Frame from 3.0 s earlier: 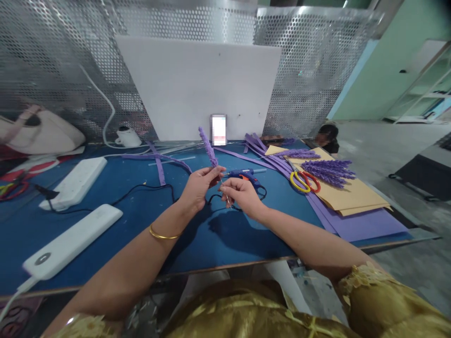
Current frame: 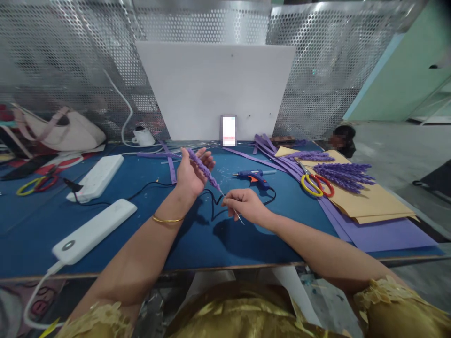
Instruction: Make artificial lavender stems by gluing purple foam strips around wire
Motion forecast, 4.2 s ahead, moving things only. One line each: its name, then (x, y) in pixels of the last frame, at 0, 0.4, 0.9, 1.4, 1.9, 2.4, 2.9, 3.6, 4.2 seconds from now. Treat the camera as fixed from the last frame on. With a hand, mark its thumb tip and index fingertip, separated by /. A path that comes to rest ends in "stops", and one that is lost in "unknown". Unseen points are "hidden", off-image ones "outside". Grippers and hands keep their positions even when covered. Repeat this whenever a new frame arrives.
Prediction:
purple foam lavender stem: (205, 171) (219, 167) (217, 156) (208, 146) (206, 148) (208, 148) (272, 130) hidden hidden
left hand: (184, 150)/(197, 153) (217, 160)/(222, 165) (228, 164)/(225, 165) (227, 163)/(225, 163) (224, 161)/(222, 162) (226, 161)/(223, 162) (231, 166)/(229, 168) (224, 160)/(220, 178) (222, 167)/(224, 172)
right hand: (222, 205)/(223, 211) (225, 196)/(225, 202) (227, 190)/(228, 197) (227, 191)/(226, 196) (228, 187)/(226, 192) (229, 191)/(227, 195) (260, 156)/(260, 160) (209, 268)/(217, 258) (212, 246)/(221, 240)

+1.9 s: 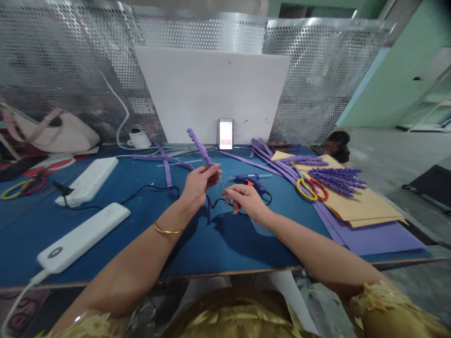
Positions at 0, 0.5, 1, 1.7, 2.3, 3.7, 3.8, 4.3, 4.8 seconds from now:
purple foam lavender stem: (204, 152) (205, 152) (268, 135) hidden hidden hidden hidden hidden hidden
long fringed purple foam strip: (166, 160) (166, 160) (166, 160) (166, 160) (166, 160) (121, 256) (152, 256) (162, 232) (161, 222)
left hand: (221, 165)/(219, 166) (223, 166)/(220, 166) (228, 170)/(226, 172) (221, 164)/(217, 182) (219, 170)/(221, 176) (179, 110)/(190, 117) (211, 140)/(214, 148) (212, 164)/(213, 170) (213, 167)/(216, 174)
right hand: (225, 191)/(222, 196) (226, 195)/(224, 199) (257, 160)/(257, 164) (204, 274)/(213, 264) (208, 252)/(217, 246) (208, 249)/(214, 242) (208, 249)/(215, 242) (221, 210)/(220, 209) (245, 151)/(246, 145)

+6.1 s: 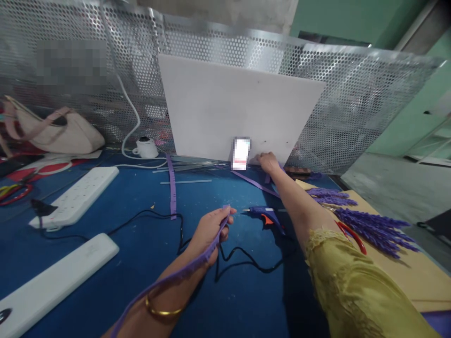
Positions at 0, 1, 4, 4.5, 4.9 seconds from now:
long fringed purple foam strip: (175, 277) (163, 294) hidden (168, 302) (167, 303)
thin metal wire: hidden (333, 247) (343, 284) stops
right hand: (258, 166)/(258, 160) (326, 242)/(317, 237) outside/(231, 333) (279, 207)/(286, 224) (267, 217)/(276, 223)

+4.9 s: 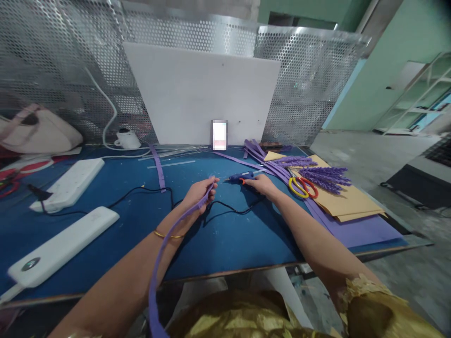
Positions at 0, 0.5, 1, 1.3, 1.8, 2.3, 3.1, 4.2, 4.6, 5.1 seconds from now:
blue hot glue gun: (244, 178) (254, 164) (245, 172) (249, 170) (245, 176) (242, 178) stops
left hand: (215, 177)/(218, 181) (219, 173)/(222, 176) (237, 185)/(233, 186) (238, 187)/(235, 190) (226, 175)/(223, 177) (223, 173)/(222, 174) (223, 174)/(221, 172) (221, 171)/(221, 171) stops
right hand: (243, 181)/(250, 185) (250, 165)/(245, 168) (234, 180)/(239, 184) (236, 179)/(241, 181) (239, 184)/(246, 188) (235, 187)/(247, 193) (235, 188)/(246, 193) (234, 189)/(246, 194) stops

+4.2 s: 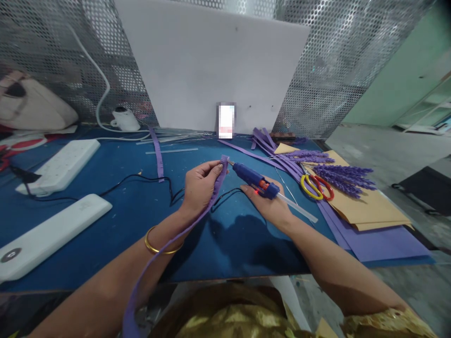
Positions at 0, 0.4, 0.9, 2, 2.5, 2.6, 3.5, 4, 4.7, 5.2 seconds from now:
blue hot glue gun: (254, 181) (254, 181) (253, 183) (250, 186) (250, 188) (249, 188) (256, 184) (253, 177) (249, 171) (249, 171)
thin metal wire: (289, 191) (289, 191) (289, 191) (289, 191) (289, 191) (289, 191) hidden hidden (288, 177) (283, 168)
left hand: (226, 164)/(227, 163) (224, 165)/(226, 162) (223, 165)/(225, 162) (220, 163)/(222, 162) (219, 163)/(221, 162) (219, 163)/(221, 162) (220, 166)/(218, 166) (221, 167)/(221, 167) (227, 169)/(224, 170) (230, 170)/(226, 170)
right hand: (241, 186)/(255, 194) (240, 188)/(254, 195) (239, 190)/(256, 197) (237, 194)/(254, 200) (235, 195)/(251, 201) (235, 195)/(250, 201) (254, 175)/(249, 176) (260, 171)/(263, 174) (289, 181)/(286, 179) (283, 164)/(278, 160)

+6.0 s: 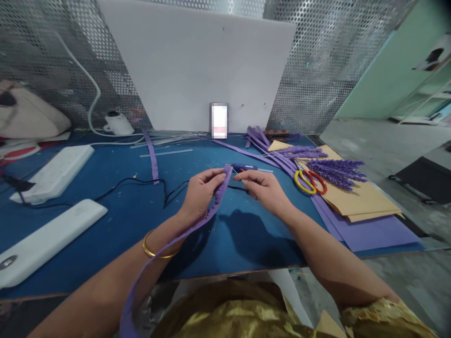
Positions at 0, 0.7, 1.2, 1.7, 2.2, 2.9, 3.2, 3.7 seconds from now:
thin metal wire: (244, 183) (248, 188) (251, 192) (246, 192) (246, 194) (250, 200) (265, 219) (267, 220)
left hand: (230, 175)/(230, 171) (232, 178)/(233, 174) (232, 177)/(232, 174) (231, 176)/(230, 181) (229, 177)/(225, 188) (229, 179)/(228, 184) stops
right hand: (243, 181)/(233, 181) (240, 182)/(234, 175) (240, 185)/(234, 174) (238, 186)/(233, 174) (244, 184)/(230, 176) (236, 188)/(229, 181) stops

